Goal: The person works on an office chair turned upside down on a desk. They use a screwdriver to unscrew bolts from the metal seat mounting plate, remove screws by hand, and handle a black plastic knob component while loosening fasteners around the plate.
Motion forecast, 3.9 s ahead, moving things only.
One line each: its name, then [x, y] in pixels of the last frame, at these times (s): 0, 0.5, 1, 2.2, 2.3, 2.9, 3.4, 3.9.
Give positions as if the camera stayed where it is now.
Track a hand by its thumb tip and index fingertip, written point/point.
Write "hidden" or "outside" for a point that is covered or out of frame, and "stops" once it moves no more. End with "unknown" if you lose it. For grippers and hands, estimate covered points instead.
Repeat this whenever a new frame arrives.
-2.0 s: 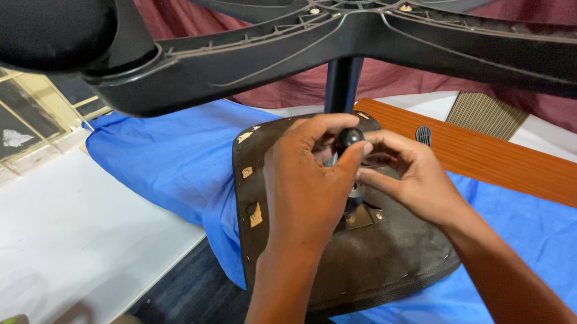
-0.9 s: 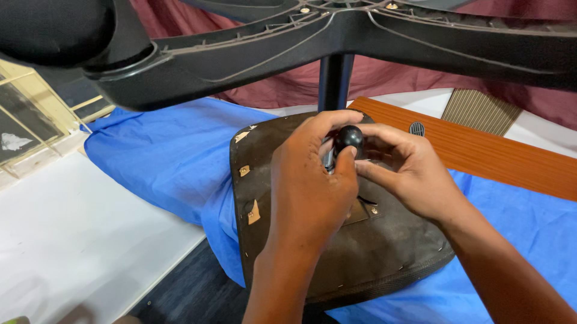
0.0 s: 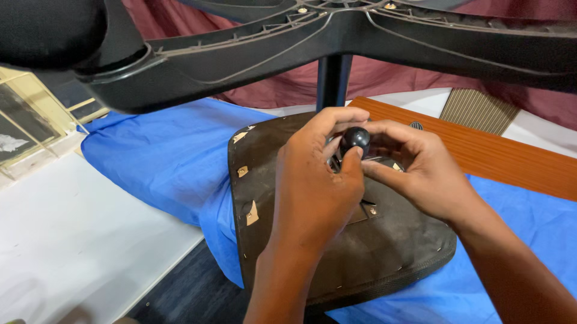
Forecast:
black-handled screwdriver: [354, 146] [358, 148] [367, 146] [358, 143] [358, 143] [363, 148] [358, 153] [360, 158]
left hand: [361, 144]/[367, 111] [375, 147]/[361, 116] [378, 148]/[364, 123] [382, 143]/[359, 125] [379, 142]/[357, 126] [376, 154]/[360, 130] [370, 158]/[355, 137] [321, 173]/[329, 142]
right hand: [363, 169]/[354, 137] [358, 166]/[351, 138] [360, 164]/[359, 131] [366, 165]/[354, 129] [366, 164]/[355, 129] [359, 163]/[352, 131] [357, 169]/[353, 137] [352, 178]/[366, 146]

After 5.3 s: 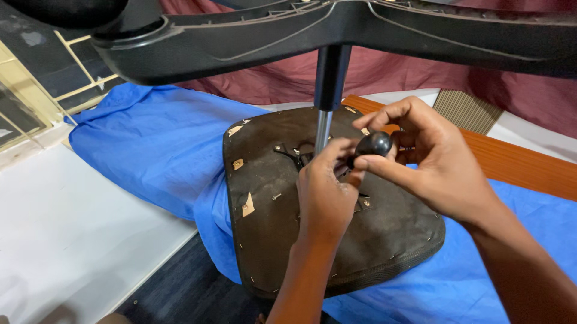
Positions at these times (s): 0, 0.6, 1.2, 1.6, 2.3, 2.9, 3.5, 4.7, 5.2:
black-handled screwdriver: [363, 153] [355, 147] [375, 136] [374, 138] [400, 155] [394, 175] [394, 175] [378, 188] [382, 170]
left hand: [363, 168]/[358, 143] [362, 164]/[350, 143] [370, 154]/[376, 128] [370, 157]/[372, 132] [327, 186]/[314, 171] [315, 216]/[301, 200] [308, 191]/[299, 180] [300, 181]/[298, 176] [285, 186]/[288, 183]
right hand: [366, 163]/[375, 126] [369, 142]/[361, 118] [412, 113]/[419, 91] [415, 111]/[409, 97] [466, 122]/[455, 121] [444, 167]/[438, 171] [443, 169]/[439, 170] [406, 194]/[400, 196] [412, 191]/[418, 161]

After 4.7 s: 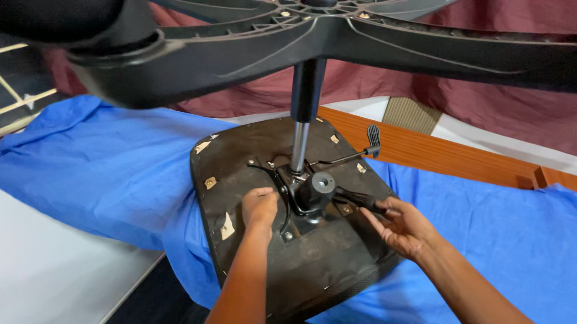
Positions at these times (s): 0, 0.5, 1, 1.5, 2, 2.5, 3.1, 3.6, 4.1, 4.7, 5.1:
black-handled screwdriver: [353, 198] [355, 180] [349, 178] [352, 187] [348, 182] [351, 177] [380, 197] [298, 260] [272, 247] [265, 235] [256, 230]
left hand: [275, 197]/[272, 191] [260, 203]/[263, 199] [259, 207]/[261, 202] [220, 200]/[202, 191] [226, 198]/[207, 204] [224, 208]/[207, 213] [238, 202]/[226, 179] [280, 211]/[279, 208] [286, 210]/[285, 212] [285, 210]/[290, 210] [286, 205]/[291, 210]
right hand: [381, 203]/[375, 205] [385, 198]/[388, 169] [361, 185]/[362, 173] [338, 210]/[339, 197] [311, 202]/[333, 195] [322, 196]/[335, 189] [352, 206]/[363, 211] [287, 279]/[290, 275] [260, 257]/[264, 255] [256, 240]/[254, 242] [237, 241]/[253, 240]

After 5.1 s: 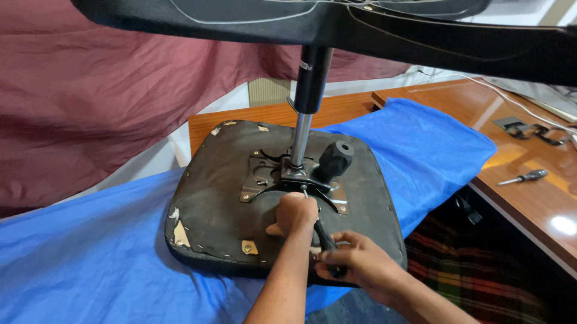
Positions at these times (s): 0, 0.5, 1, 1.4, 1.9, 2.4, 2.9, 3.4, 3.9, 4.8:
black-handled screwdriver: [322, 234] [327, 230] [318, 231] [329, 225] [365, 210] [347, 225] [345, 226] [335, 237] [336, 229] [339, 221]
left hand: [306, 202]/[310, 205] [315, 206]/[315, 212] [316, 206]/[318, 213] [310, 215]/[306, 200] [339, 235]/[341, 226] [323, 256]/[325, 247] [330, 254]/[332, 245] [331, 252]/[331, 238] [336, 246]/[337, 226] [337, 235]/[331, 215]
right hand: [325, 252]/[323, 245] [327, 259]/[327, 246] [321, 256]/[326, 242] [349, 227]/[335, 236] [388, 182]/[390, 211] [354, 203]/[364, 218] [351, 218]/[347, 212] [332, 192]/[324, 206] [332, 183]/[336, 201] [342, 233]/[333, 202]

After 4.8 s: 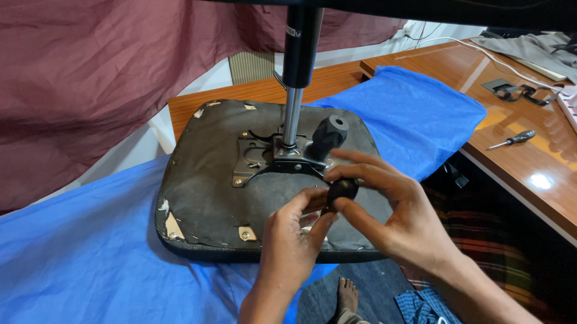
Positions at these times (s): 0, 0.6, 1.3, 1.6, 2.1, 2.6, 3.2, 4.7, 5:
black-handled screwdriver: [339, 196] [333, 190] [323, 191] [324, 198] [322, 193] [307, 189] [312, 199] [329, 191] [331, 190]
left hand: [336, 211]/[329, 191] [342, 204]/[329, 181] [331, 194]/[333, 166] [347, 198]/[338, 170] [344, 194]/[326, 172] [332, 189]/[311, 167] [337, 197]/[306, 175] [324, 182]/[321, 145] [336, 176]/[337, 146]
right hand: [343, 208]/[332, 176] [330, 204]/[331, 167] [324, 213]/[331, 158] [326, 223]/[322, 180] [324, 221]/[325, 199] [310, 223]/[312, 185] [310, 225]/[304, 199] [334, 209]/[317, 161] [329, 216]/[309, 187]

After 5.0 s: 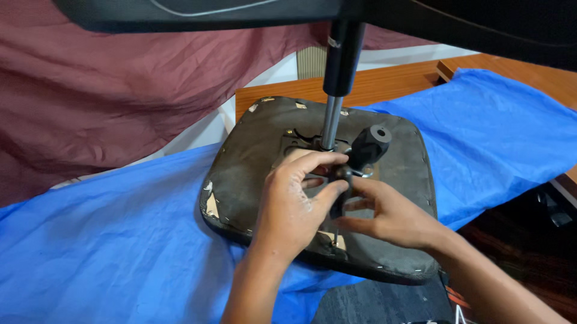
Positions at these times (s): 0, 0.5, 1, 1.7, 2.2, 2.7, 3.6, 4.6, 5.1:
black-handled screwdriver: [340, 200] [339, 194] [343, 201] [346, 193] [335, 201] [332, 202] [330, 211] [341, 205] [343, 205]
left hand: [342, 188]/[347, 160] [343, 185]/[344, 154] [338, 190]/[342, 152] [354, 191]/[347, 167] [351, 196]/[346, 178] [342, 198]/[345, 175] [338, 216]/[347, 188] [354, 204]/[352, 178] [359, 204]/[347, 181]
right hand: [338, 224]/[325, 192] [344, 224]/[327, 187] [350, 225]/[332, 195] [343, 229]/[334, 210] [341, 239]/[331, 213] [343, 234]/[331, 208] [344, 233]/[334, 204] [341, 233]/[334, 217] [343, 233]/[337, 223]

